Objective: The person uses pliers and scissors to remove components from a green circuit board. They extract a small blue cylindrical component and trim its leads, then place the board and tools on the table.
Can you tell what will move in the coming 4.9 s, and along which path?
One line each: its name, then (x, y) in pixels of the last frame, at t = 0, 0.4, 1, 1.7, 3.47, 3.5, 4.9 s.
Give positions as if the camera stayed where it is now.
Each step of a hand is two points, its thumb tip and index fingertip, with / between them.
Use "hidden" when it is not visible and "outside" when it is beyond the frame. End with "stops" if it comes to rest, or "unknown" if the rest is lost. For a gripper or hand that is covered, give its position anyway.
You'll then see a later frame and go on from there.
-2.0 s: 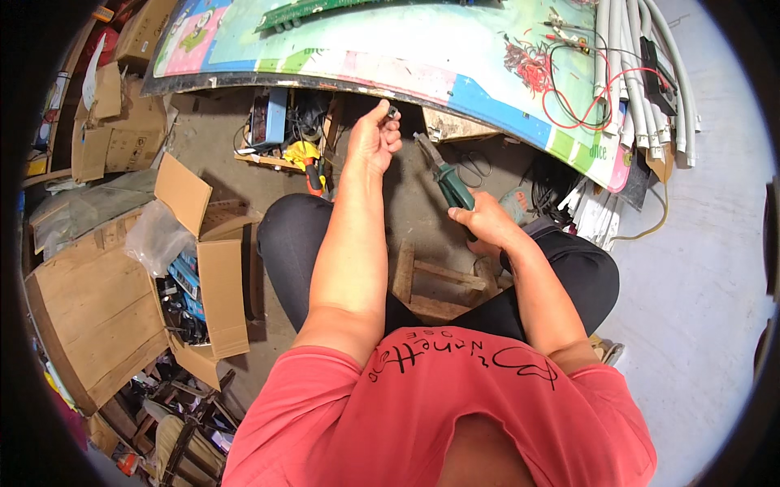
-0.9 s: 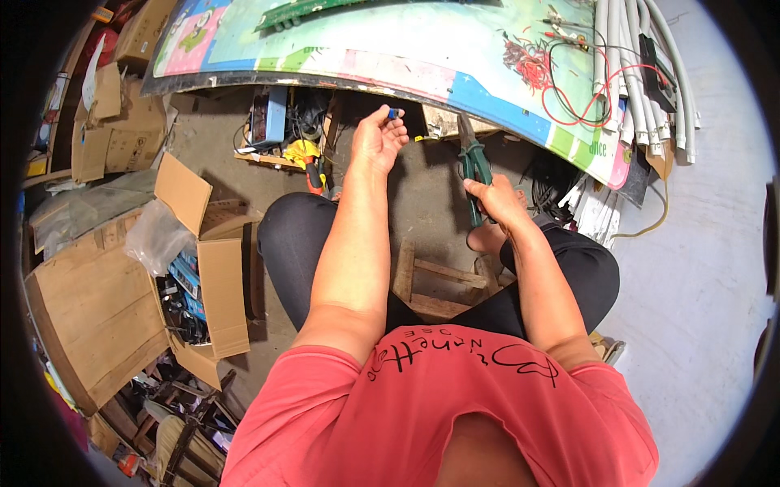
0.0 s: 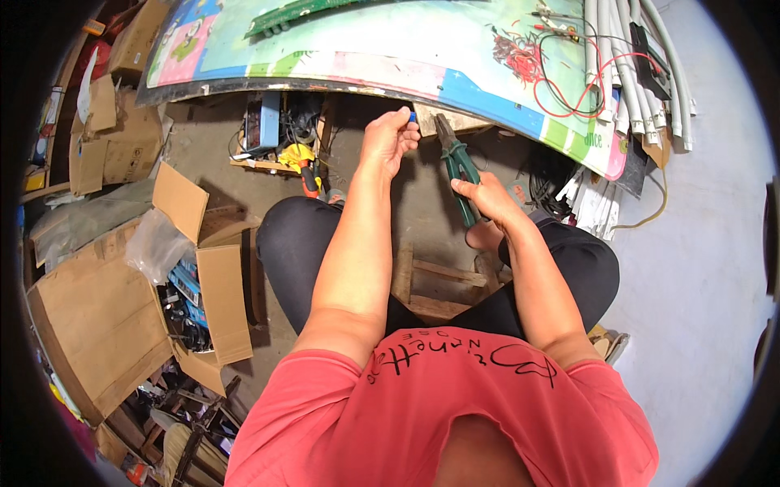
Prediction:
green-handled pliers: (458, 163) (464, 160) (452, 145) (454, 136) (458, 144) (458, 144) (471, 132)
small blue cylindrical component: (412, 117) (435, 121) stops
left hand: (405, 108)/(411, 118) (431, 111)/(427, 121) (432, 139)/(417, 120) (432, 137)/(419, 115) (435, 129)/(430, 120) stops
right hand: (454, 184)/(463, 192) (457, 180)/(460, 179) (450, 174)/(460, 168) (452, 164)/(460, 163) (457, 168)/(467, 172) (457, 169)/(467, 173) (464, 162)/(470, 170)

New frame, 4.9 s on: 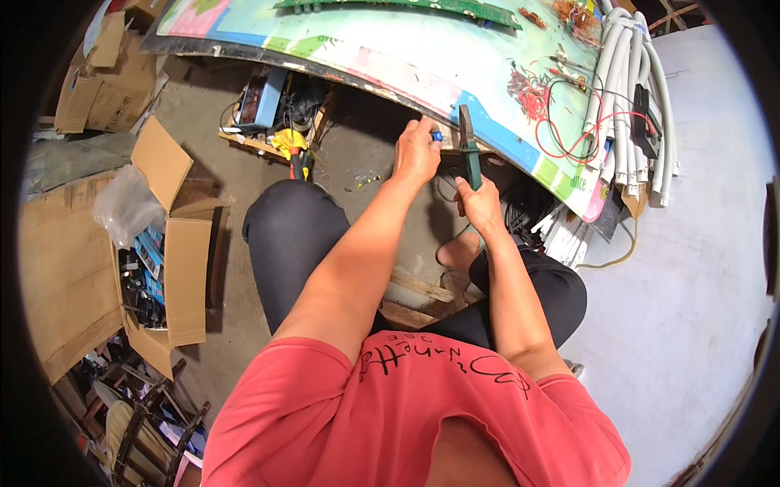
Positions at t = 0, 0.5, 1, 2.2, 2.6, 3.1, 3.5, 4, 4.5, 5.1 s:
green-handled pliers: (470, 155) (458, 166) (448, 165) (450, 170) (465, 165) (455, 175) (465, 174) (464, 173) (459, 170) (517, 146)
small blue cylindrical component: (436, 136) (438, 129) (430, 138) (411, 124) (428, 132) (430, 134) (436, 134) (434, 132) (433, 133) (445, 73)
left hand: (437, 143)/(434, 132) (437, 136)/(437, 128) (429, 144)/(428, 134) (411, 129)/(407, 122) (424, 137)/(424, 127) (427, 140)/(428, 132) (433, 144)/(433, 128) (435, 140)/(434, 127) (434, 136)/(430, 125) (438, 55)/(447, 76)
right hand: (458, 181)/(461, 190) (449, 191)/(455, 198) (443, 193)/(452, 196) (445, 200)/(459, 200) (456, 196)/(469, 191) (460, 206)/(472, 199) (453, 198)/(454, 207) (454, 197)/(455, 207) (450, 196)/(450, 206) (507, 177)/(485, 179)

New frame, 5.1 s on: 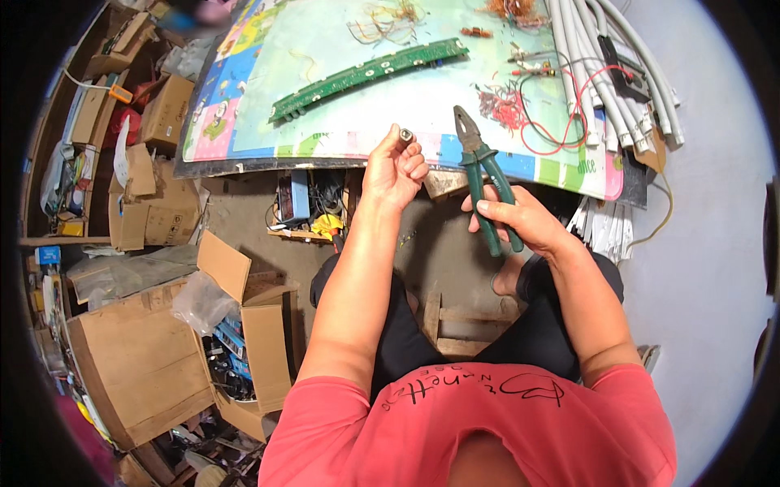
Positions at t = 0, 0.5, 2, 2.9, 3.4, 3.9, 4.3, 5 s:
green-handled pliers: (483, 170) (459, 194) (474, 202) (474, 192) (466, 200) (465, 202) (465, 202) (460, 212)
small blue cylindrical component: (406, 135) (417, 140) (431, 152) (426, 142) (412, 151) (416, 153) stops
left hand: (394, 123)/(408, 137) (404, 126)/(413, 140) (427, 146)/(431, 150) (428, 150)/(422, 143) (409, 135)/(415, 146) (416, 140)/(418, 146) (417, 146)/(418, 145) (410, 147)/(412, 147)
right hand: (481, 202)/(472, 210) (468, 228)/(459, 230) (490, 237)/(475, 244) (484, 231)/(487, 234) (480, 239)/(482, 240) (485, 237)/(471, 243) (487, 236)/(472, 247) (476, 249)/(462, 252)

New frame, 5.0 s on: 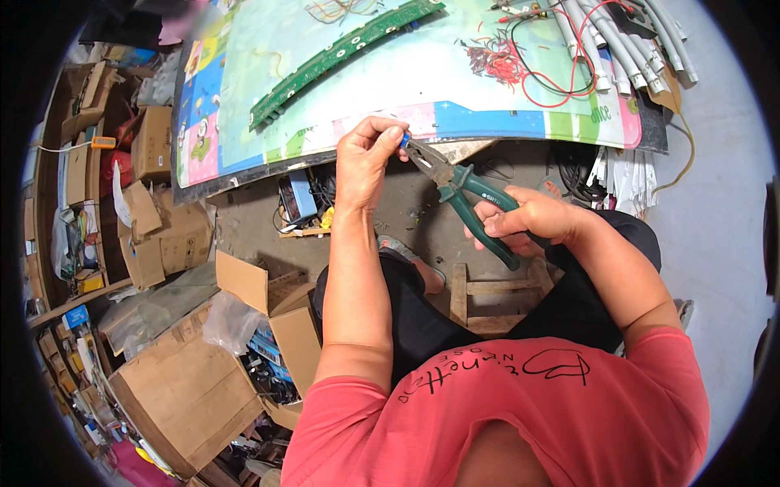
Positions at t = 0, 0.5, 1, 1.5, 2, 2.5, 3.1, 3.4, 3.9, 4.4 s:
green-handled pliers: (467, 192) (454, 212) (459, 198) (473, 162) (466, 163) (482, 148) (479, 173) (491, 162) (486, 159) (482, 158)
small blue cylindrical component: (405, 140) (364, 127) (365, 127) (392, 118) (408, 127) (443, 156) (443, 153) (447, 151) (443, 152) (443, 146)
left hand: (397, 129)/(400, 128) (348, 120)/(363, 117) (352, 121)/(365, 116) (397, 129)/(387, 115) (410, 135)/(404, 120) (444, 160)/(436, 154) (447, 166)/(436, 156) (452, 155)/(438, 147) (444, 159)/(434, 151) (443, 161)/(432, 150)
right hand: (491, 233)/(476, 236) (478, 250)/(486, 251) (477, 236)/(485, 232) (479, 199)/(488, 203) (484, 199)/(489, 189) (494, 183)/(502, 174) (496, 198)/(499, 187) (501, 190)/(507, 177) (494, 190)/(500, 175) (493, 187)/(495, 172)

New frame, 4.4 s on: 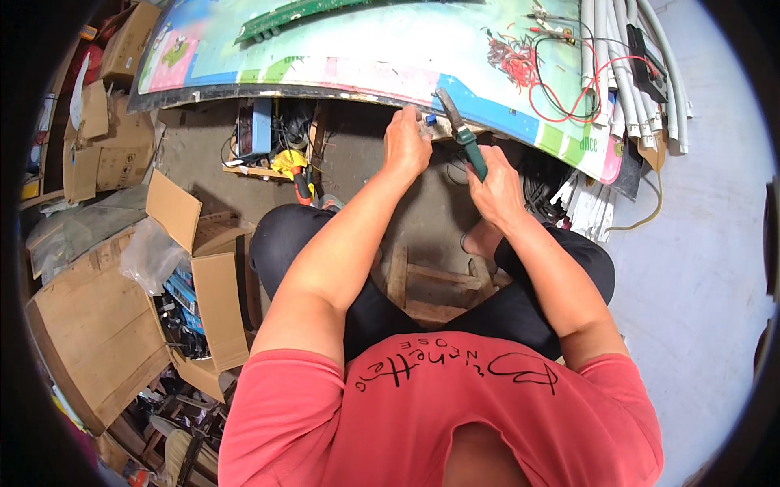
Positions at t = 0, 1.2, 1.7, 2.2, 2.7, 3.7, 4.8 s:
green-handled pliers: (468, 142) (459, 149) (493, 84) stops
small blue cylindrical component: (430, 119) hidden (367, 56) (412, 73) (413, 75) (427, 71) (442, 79)
left hand: (425, 134)/(418, 120) (377, 69)/(374, 66) (360, 52)/(371, 53) (398, 63)/(418, 72) (398, 60)/(420, 69) (413, 59)/(427, 66) (427, 63)/(448, 64)
right hand: (470, 174)/(475, 160) (487, 172)/(489, 159) (483, 97)/(490, 109) (497, 102)/(518, 88) (491, 112)/(518, 86) (509, 107)/(521, 82) (517, 104)/(521, 82)

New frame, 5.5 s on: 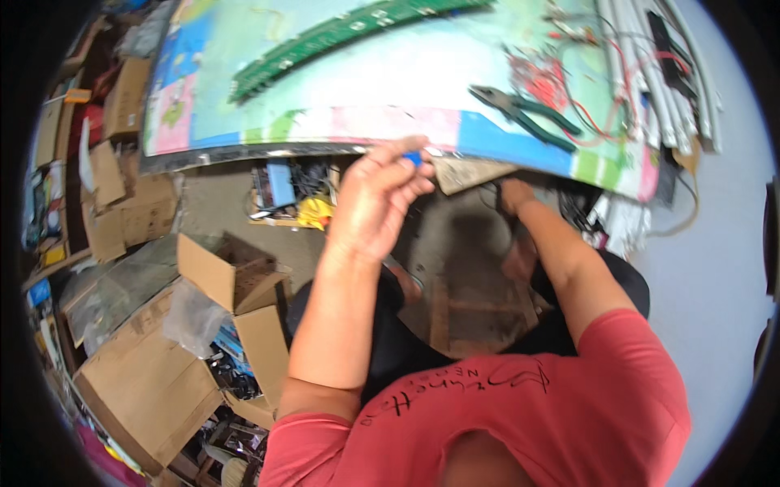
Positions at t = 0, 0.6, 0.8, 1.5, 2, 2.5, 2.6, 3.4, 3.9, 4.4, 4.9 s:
small blue cylindrical component: (412, 158) (393, 137) (390, 137) (391, 144) (405, 126) (390, 63) (377, 54) outside (373, 18) (387, 21) (403, 16)
dark metal scissors: hidden hidden hidden hidden hidden (495, 207) (539, 212) (485, 13) (427, 49) (433, 68) (447, 66)
left hand: (411, 160)/(421, 139) (387, 137)/(395, 120) (384, 141)/(393, 120) (380, 151)/(390, 124) (395, 130)/(405, 110) (386, 72)/(383, 44) (368, 70)/(373, 33) outside (381, 25)/(360, 9) (388, 25)/(369, 13) (402, 20)/(382, 10)
right hand: (508, 198)/(506, 194) (487, 175)/(489, 167) (483, 176)/(484, 168) (472, 197)/(481, 190) (481, 212)/(486, 205) (517, 224)/(518, 214) (556, 227)/(560, 210) (485, 61)/(521, 44) (431, 96)/(467, 51) (439, 109)/(469, 76) (456, 104)/(480, 81)

